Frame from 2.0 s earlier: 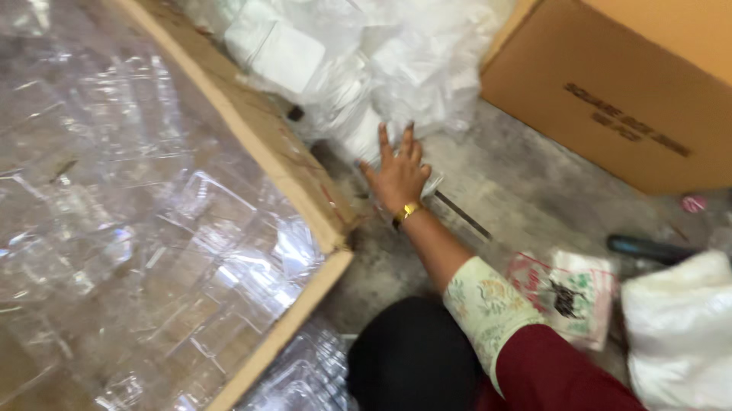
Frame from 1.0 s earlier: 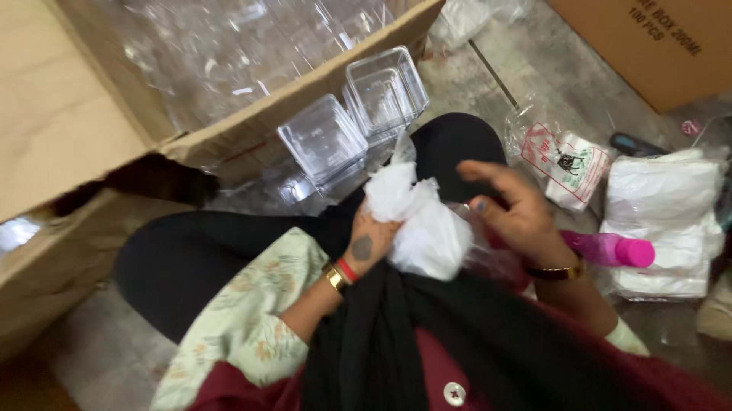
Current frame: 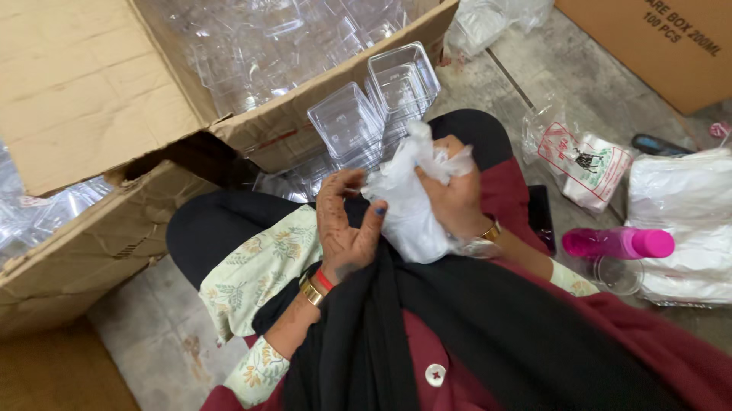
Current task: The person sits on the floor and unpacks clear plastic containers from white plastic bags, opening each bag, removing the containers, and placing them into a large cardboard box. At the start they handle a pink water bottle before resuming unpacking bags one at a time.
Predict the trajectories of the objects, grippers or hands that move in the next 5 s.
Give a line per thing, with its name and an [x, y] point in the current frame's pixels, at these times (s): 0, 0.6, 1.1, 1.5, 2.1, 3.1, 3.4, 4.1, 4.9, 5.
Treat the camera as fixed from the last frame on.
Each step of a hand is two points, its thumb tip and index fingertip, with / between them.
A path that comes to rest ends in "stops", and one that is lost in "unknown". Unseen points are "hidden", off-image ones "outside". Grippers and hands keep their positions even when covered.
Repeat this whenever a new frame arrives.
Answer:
bunch of white plastic bags: [419, 200] [446, 226] [449, 233] [471, 205] [445, 233] [427, 231] [408, 198] [487, 239] [503, 253] [522, 195]
thin translucent plastic bag: hidden [371, 183] [361, 204] [419, 194] [408, 229] [361, 207] [370, 144] [478, 207] [476, 199] [527, 125]
left hand: [391, 207]/[365, 171] [335, 184]/[336, 181] [323, 177]/[318, 171] [420, 272]/[416, 254] [379, 201]/[385, 204] [330, 168]/[337, 157] [338, 96]/[346, 78] [453, 175]/[456, 178] [440, 170]/[440, 164] [436, 176]/[432, 157]
right hand: [415, 168]/[425, 158] [430, 172]/[430, 167] [419, 212]/[408, 169] [441, 205]/[433, 178] [418, 223]/[404, 206] [404, 189]/[391, 185] [390, 144]/[389, 127] [526, 181]/[506, 173] [503, 197]/[484, 189] [531, 154]/[518, 144]

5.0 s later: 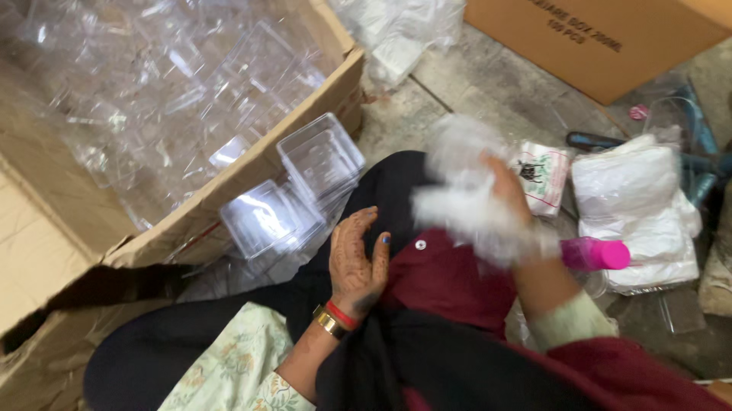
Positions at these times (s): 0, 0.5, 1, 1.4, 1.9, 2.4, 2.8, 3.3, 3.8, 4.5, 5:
bunch of white plastic bags: [475, 219] [462, 146] [396, 213] [397, 218] [406, 240] [371, 258] [380, 284] [420, 202] [408, 205] [421, 285] [391, 269]
stack of clear square containers: [261, 219] [261, 219] [269, 214] [271, 206] [284, 207] [286, 213] [256, 222] [332, 82] [308, 111] [305, 124] [305, 124]
stack of clear square containers: [320, 160] [320, 160] [327, 154] [329, 157] [333, 152] [333, 152] [333, 164] [345, 139] [332, 165] [327, 182] [327, 182]
thin translucent plastic bag: [463, 151] [424, 115] [460, 183] stops
left hand: [383, 236]/[373, 218] [262, 265]/[203, 260] [287, 224]/[237, 208] [298, 224]/[251, 206] [269, 216]/[248, 202] [275, 228]/[266, 208] [281, 252]/[237, 200] [311, 87]/[290, 83] [274, 116]/[244, 93] [409, 279]/[400, 247] [365, 264]/[353, 252]
right hand: [473, 177]/[459, 167] [460, 111]/[476, 95] [374, 135]/[361, 139] [363, 156]/[356, 145] [380, 202]/[386, 196] [337, 240]/[329, 215] [364, 236]/[351, 196] [382, 149]/[375, 136] [371, 136]/[361, 89] [436, 235]/[415, 224] [383, 276]/[362, 235]

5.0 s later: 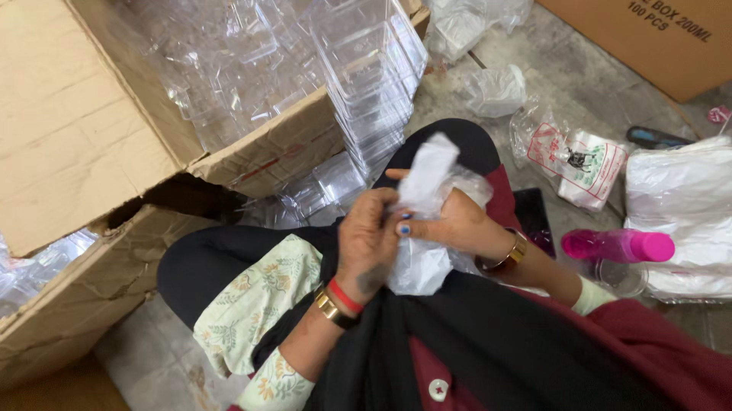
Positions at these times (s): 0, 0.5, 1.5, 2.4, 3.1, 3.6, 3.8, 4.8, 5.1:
bunch of white plastic bags: [423, 223] [414, 227] [408, 208] [434, 217] [444, 220] [456, 219] [459, 216] [474, 151] [480, 62]
thin translucent plastic bag: hidden hidden hidden hidden [409, 235] [397, 243] [404, 241] [377, 183] [352, 109]
left hand: [399, 213]/[390, 201] [386, 214]/[380, 186] [367, 208]/[368, 189] [431, 236]/[422, 201] [389, 214]/[395, 215] [385, 207]/[386, 209] [395, 213]/[391, 213] [335, 162]/[339, 150] [271, 33]/[288, 7]
right hand: [414, 228]/[401, 188] [437, 209]/[426, 197] [421, 236]/[412, 224] [478, 185]/[462, 140] [454, 186]/[451, 170] [437, 194]/[435, 185] [435, 191]/[427, 184] [443, 124]/[439, 112] outside

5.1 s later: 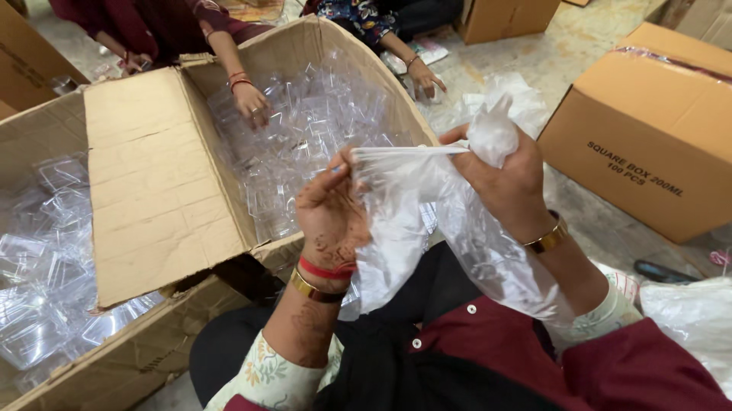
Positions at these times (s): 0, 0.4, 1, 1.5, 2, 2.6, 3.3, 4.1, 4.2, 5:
bunch of white plastic bags: [486, 200] [526, 248] [510, 277] [540, 232] [498, 193] [556, 323] [549, 369] [540, 268] [533, 252] [500, 325]
thin translucent plastic bag: [391, 223] [453, 307] [432, 312] [478, 290] [416, 192] [501, 355] [499, 359] [517, 225] [512, 217] [515, 209]
left hand: [347, 172]/[359, 158] [395, 217]/[407, 225] [413, 272]/[413, 274] [392, 250]/[407, 250] [371, 172]/[371, 166] [451, 292]/[461, 266] [446, 323]/[452, 314] [439, 297]/[427, 277] [441, 299]/[429, 278] [428, 296]/[427, 300]
right hand: [458, 157]/[453, 142] [482, 230]/[454, 226] [480, 242]/[439, 232] [479, 245]/[451, 241] [445, 151]/[449, 127] [539, 307]/[540, 288] [497, 344]/[497, 349] [549, 233]/[535, 238] [539, 223]/[532, 230] [492, 290]/[484, 288]

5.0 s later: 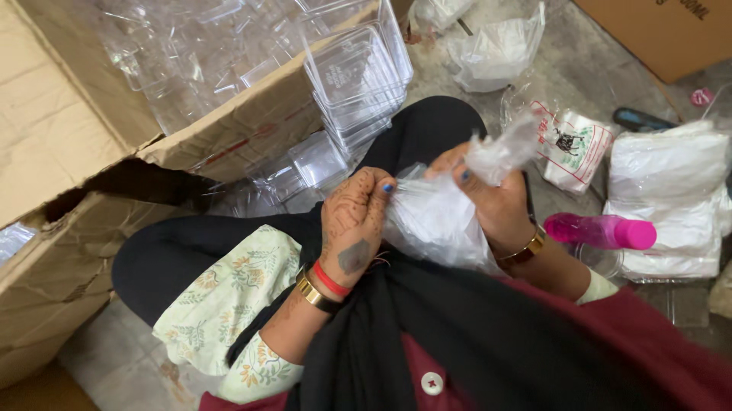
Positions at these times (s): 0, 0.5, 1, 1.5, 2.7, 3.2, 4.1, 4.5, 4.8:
bunch of white plastic bags: [469, 205] [474, 204] [460, 64] [511, 190] [497, 136] [456, 199] [436, 206] [434, 211] [446, 222]
thin translucent plastic bag: [423, 217] [395, 197] [348, 101] [450, 277] [502, 37] stops
left hand: [387, 182]/[386, 185] [294, 154]/[308, 159] [309, 76]/[295, 33] [396, 193]/[404, 165] [391, 175]/[387, 154] [408, 193]/[402, 194] [381, 192]/[377, 188] [372, 189]/[375, 193] [346, 208]/[361, 223]
right hand: [463, 167]/[453, 163] [450, 163]/[439, 154] [413, 50]/[403, 8] [476, 202]/[473, 175] [519, 75]/[513, 72] [479, 145]/[460, 156] [431, 172]/[427, 159] [442, 174]/[423, 176] [440, 192]/[411, 217]

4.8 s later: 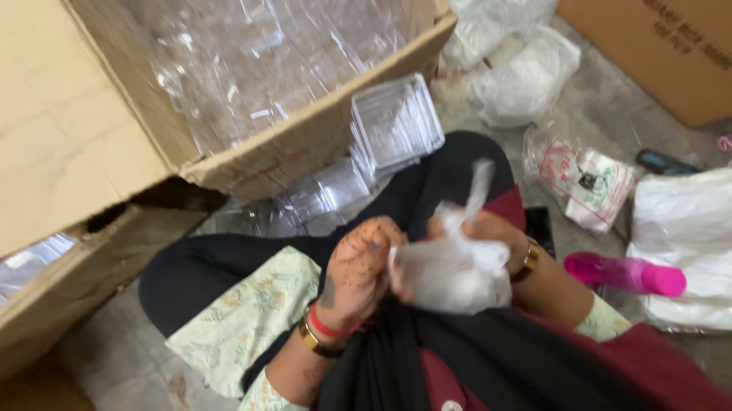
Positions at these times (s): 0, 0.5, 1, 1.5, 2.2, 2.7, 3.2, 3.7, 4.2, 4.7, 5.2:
bunch of white plastic bags: [471, 257] [484, 245] [507, 284] [478, 272] [479, 246] [481, 162] [461, 160] [470, 139] [489, 182] [522, 182] [506, 183]
thin translucent plastic bag: [435, 274] [436, 334] [401, 327] [440, 313] [460, 304] [468, 236] [426, 232] [447, 218] [410, 230] [574, 105] [537, 85]
left hand: [376, 238]/[388, 253] [282, 244]/[314, 247] [375, 196]/[383, 207] [371, 197]/[381, 210] [382, 223]/[388, 244] [370, 177]/[372, 164] [364, 134]/[364, 99] [365, 133]/[361, 89] [353, 179]/[356, 157] [369, 190]/[330, 160] [310, 183]/[258, 161]
right hand: [466, 227]/[435, 248] [484, 188]/[472, 208] [490, 243]/[490, 270] [437, 243]/[413, 245] [453, 258]/[430, 251] [469, 146]/[474, 129] [448, 146]/[461, 96] [465, 128]/[453, 122] [451, 193]/[439, 160] [590, 119]/[585, 115] [534, 136]/[548, 136]

